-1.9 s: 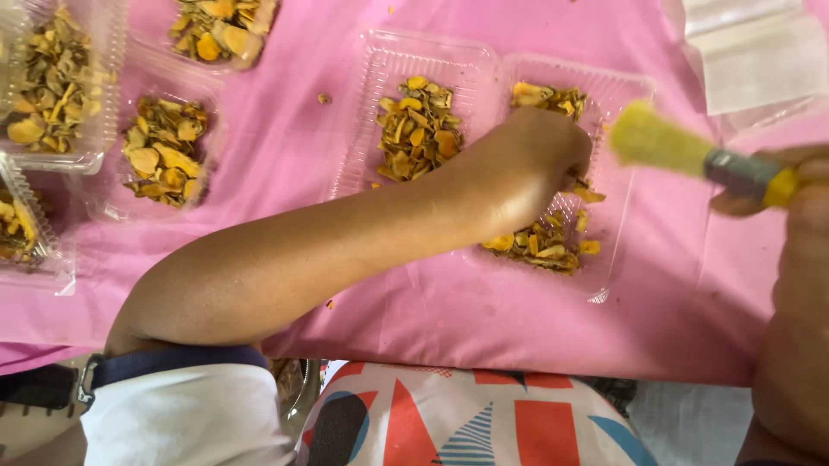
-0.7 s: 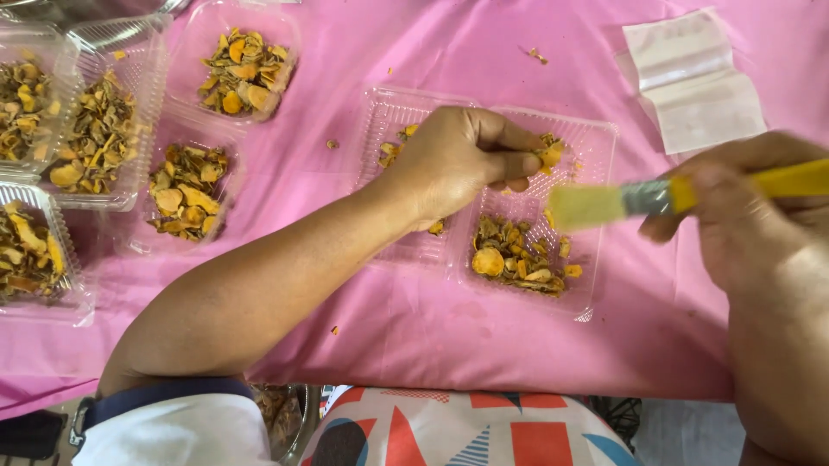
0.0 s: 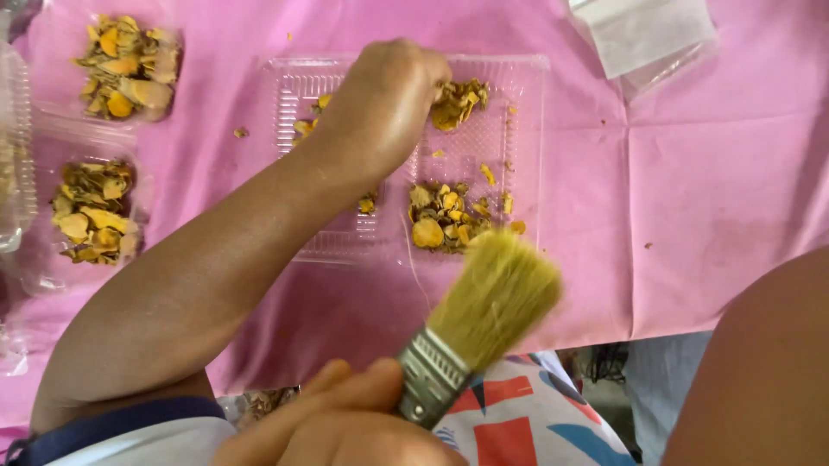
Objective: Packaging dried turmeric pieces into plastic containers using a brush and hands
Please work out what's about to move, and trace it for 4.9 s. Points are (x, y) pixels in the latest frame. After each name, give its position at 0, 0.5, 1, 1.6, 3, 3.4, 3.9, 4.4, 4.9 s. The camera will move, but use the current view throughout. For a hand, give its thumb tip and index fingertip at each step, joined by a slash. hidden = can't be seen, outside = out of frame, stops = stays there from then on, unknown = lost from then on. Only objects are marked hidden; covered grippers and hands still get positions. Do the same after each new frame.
yellow-handled paintbrush: (425, 382) (616, 248) (588, 147) (501, 84) (512, 91) (538, 86) (644, 79) (591, 95) (622, 75)
bright yellow turmeric slice: hidden hidden hidden hidden hidden hidden (465, 122) (455, 91) (459, 88)
left hand: (424, 92)/(433, 121) (460, 76)/(465, 106) (454, 91)/(468, 105) (434, 95)/(441, 100) (460, 179)/(473, 194) (457, 173)/(450, 179) (474, 130)/(465, 130) (468, 103)/(467, 100) (470, 99)/(477, 81)
right hand: (413, 319)/(424, 367) (619, 264)/(616, 268) (566, 162)/(554, 140) (490, 111)/(470, 82) (494, 115)/(480, 86) (512, 96)/(497, 78) (702, 57)/(647, 61) (623, 77)/(593, 66) (641, 19)/(616, 52)

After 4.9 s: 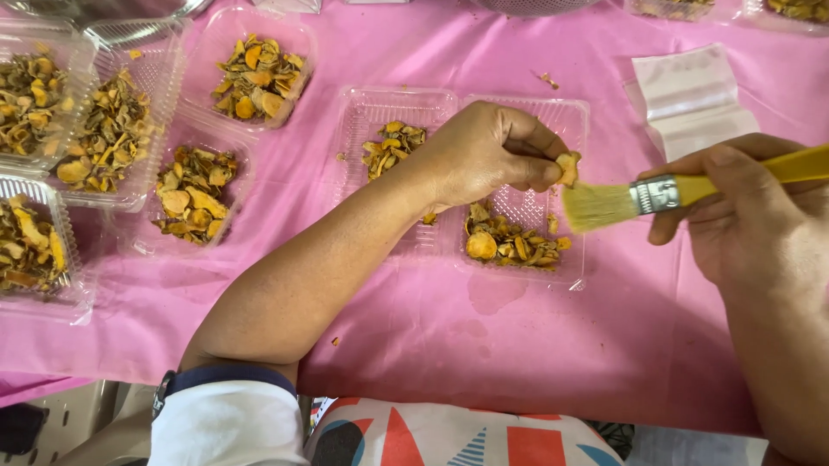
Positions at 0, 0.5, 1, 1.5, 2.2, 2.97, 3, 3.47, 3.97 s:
yellow-handled paintbrush: (700, 188) (713, 164) (805, 133) (668, 184) (633, 192) (636, 198) (636, 199) (638, 197) (680, 227)
bright yellow turmeric slice: (567, 168) (543, 124) (545, 173) stops
left hand: (564, 176)/(571, 162) (525, 132)/(534, 132) (510, 119)/(539, 112) (522, 231)/(532, 233) (521, 268)/(530, 279) (537, 262)/(544, 276) (537, 262)/(545, 277) (538, 266)/(554, 280) (517, 224)/(512, 235)
right hand: (724, 149)/(698, 168) (739, 134)/(711, 152) outside/(791, 108) (640, 157)/(626, 161) (600, 176)/(596, 170) (597, 181)/(592, 173) (597, 181)/(592, 174) (603, 180)/(596, 175) (710, 221)/(664, 199)

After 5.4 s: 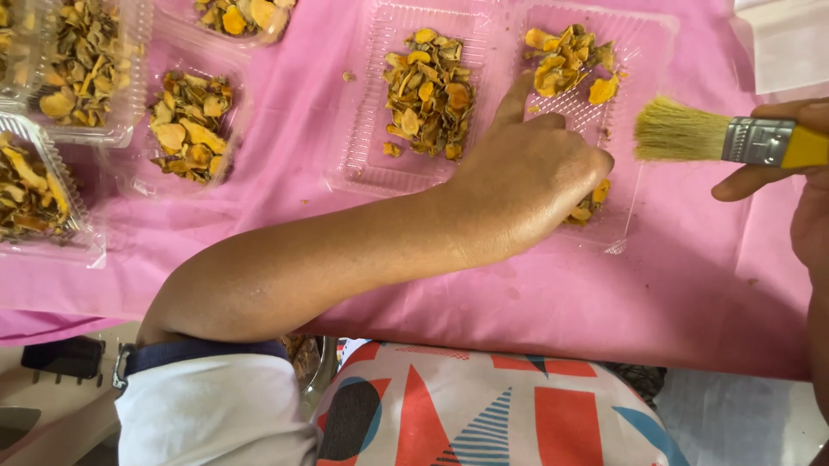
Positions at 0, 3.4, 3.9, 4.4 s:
yellow-handled paintbrush: (784, 144) (825, 115) (757, 140) (776, 137)
elongated dried turmeric slice: hidden (590, 150) (606, 100) (592, 84)
left hand: (550, 177)/(566, 192) (580, 151)/(592, 151) (589, 108)/(603, 89) (591, 96)/(603, 59)
right hand: outside/(793, 105) outside (769, 102)/(714, 108) (790, 104)/(722, 103)

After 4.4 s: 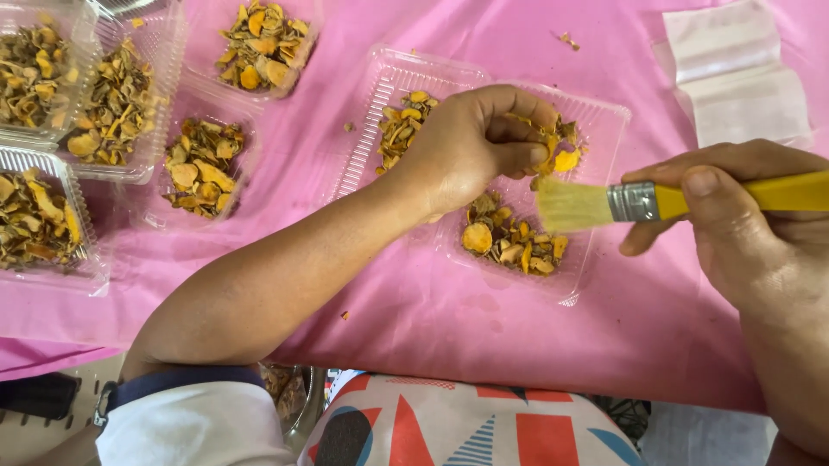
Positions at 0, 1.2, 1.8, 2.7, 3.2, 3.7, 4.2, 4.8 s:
yellow-handled paintbrush: (686, 199) (696, 160) (690, 108) (686, 104) (701, 105) (717, 209) (716, 237) (730, 176)
elongated dried turmeric slice: (548, 149) (553, 105) (568, 83) stops
large round turmeric slice: (477, 238) (477, 238) (477, 238) hidden hidden (565, 203) (577, 192) (584, 180)
left hand: (547, 158)/(554, 129) (548, 103)/(541, 111) (548, 172)/(556, 177) (528, 207)/(541, 232) (524, 211)/(545, 227) (518, 211)/(544, 179) (552, 187)/(571, 195) (576, 176)/(599, 164)
right hand: (691, 174)/(645, 170) (667, 139)/(655, 143) (661, 86)/(649, 99) (666, 86)/(638, 126) (683, 83)/(650, 120) (705, 184)/(679, 171) (683, 208)/(663, 205) (757, 142)/(714, 162)

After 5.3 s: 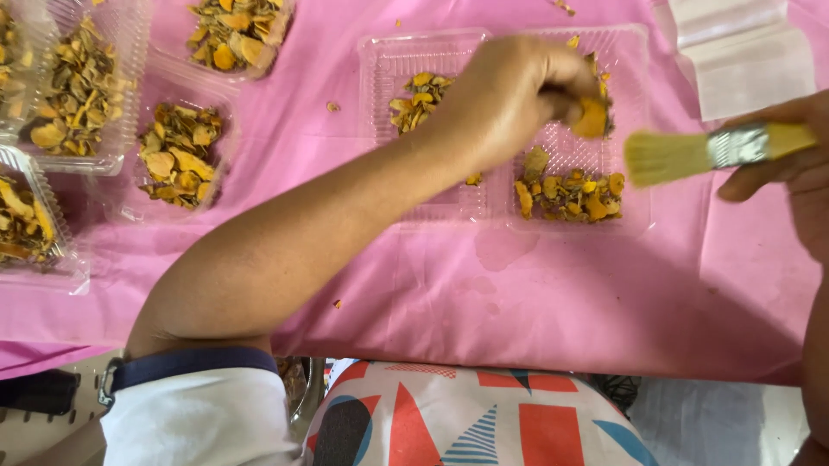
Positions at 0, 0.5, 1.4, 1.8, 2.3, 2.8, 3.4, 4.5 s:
yellow-handled paintbrush: (771, 141) (750, 142) (707, 144) (709, 144) (712, 137) (721, 145) (772, 142) hidden
large round turmeric slice: (589, 118) (584, 77) (595, 89) stops
curled dried turmeric slice: hidden hidden hidden hidden hidden hidden (591, 157) (605, 122)
left hand: (569, 117)/(599, 119) (610, 63)/(584, 60) (543, 194)/(548, 214) (527, 200)/(551, 215) (551, 189)/(558, 208) (532, 218)/(545, 239) (582, 167)/(591, 172) (596, 113)/(610, 103)

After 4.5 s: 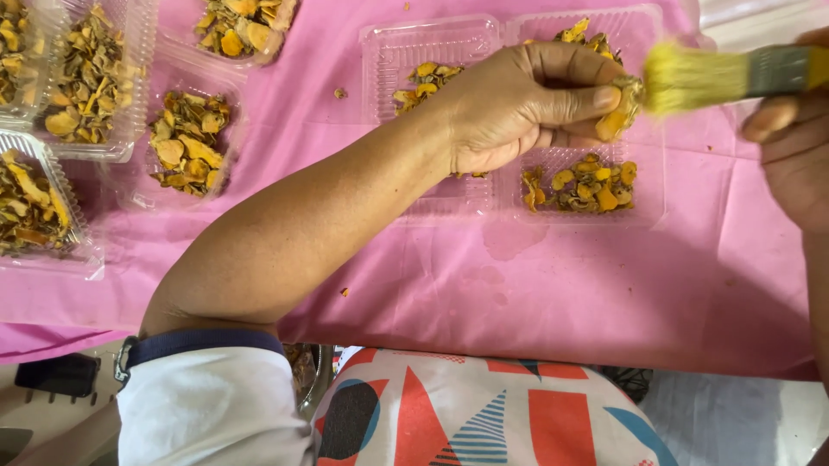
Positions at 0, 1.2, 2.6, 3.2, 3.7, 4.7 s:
yellow-handled paintbrush: hidden (768, 117) (753, 160) (725, 177) (776, 148) (763, 125)
small brownish turmeric piece: hidden hidden (591, 141) (595, 135) (604, 55) hidden
left hand: (611, 98)/(626, 87) (549, 177)/(568, 194) (583, 163)/(611, 77) (589, 145)/(619, 76) (591, 67)/(602, 71) (591, 156)/(597, 152)

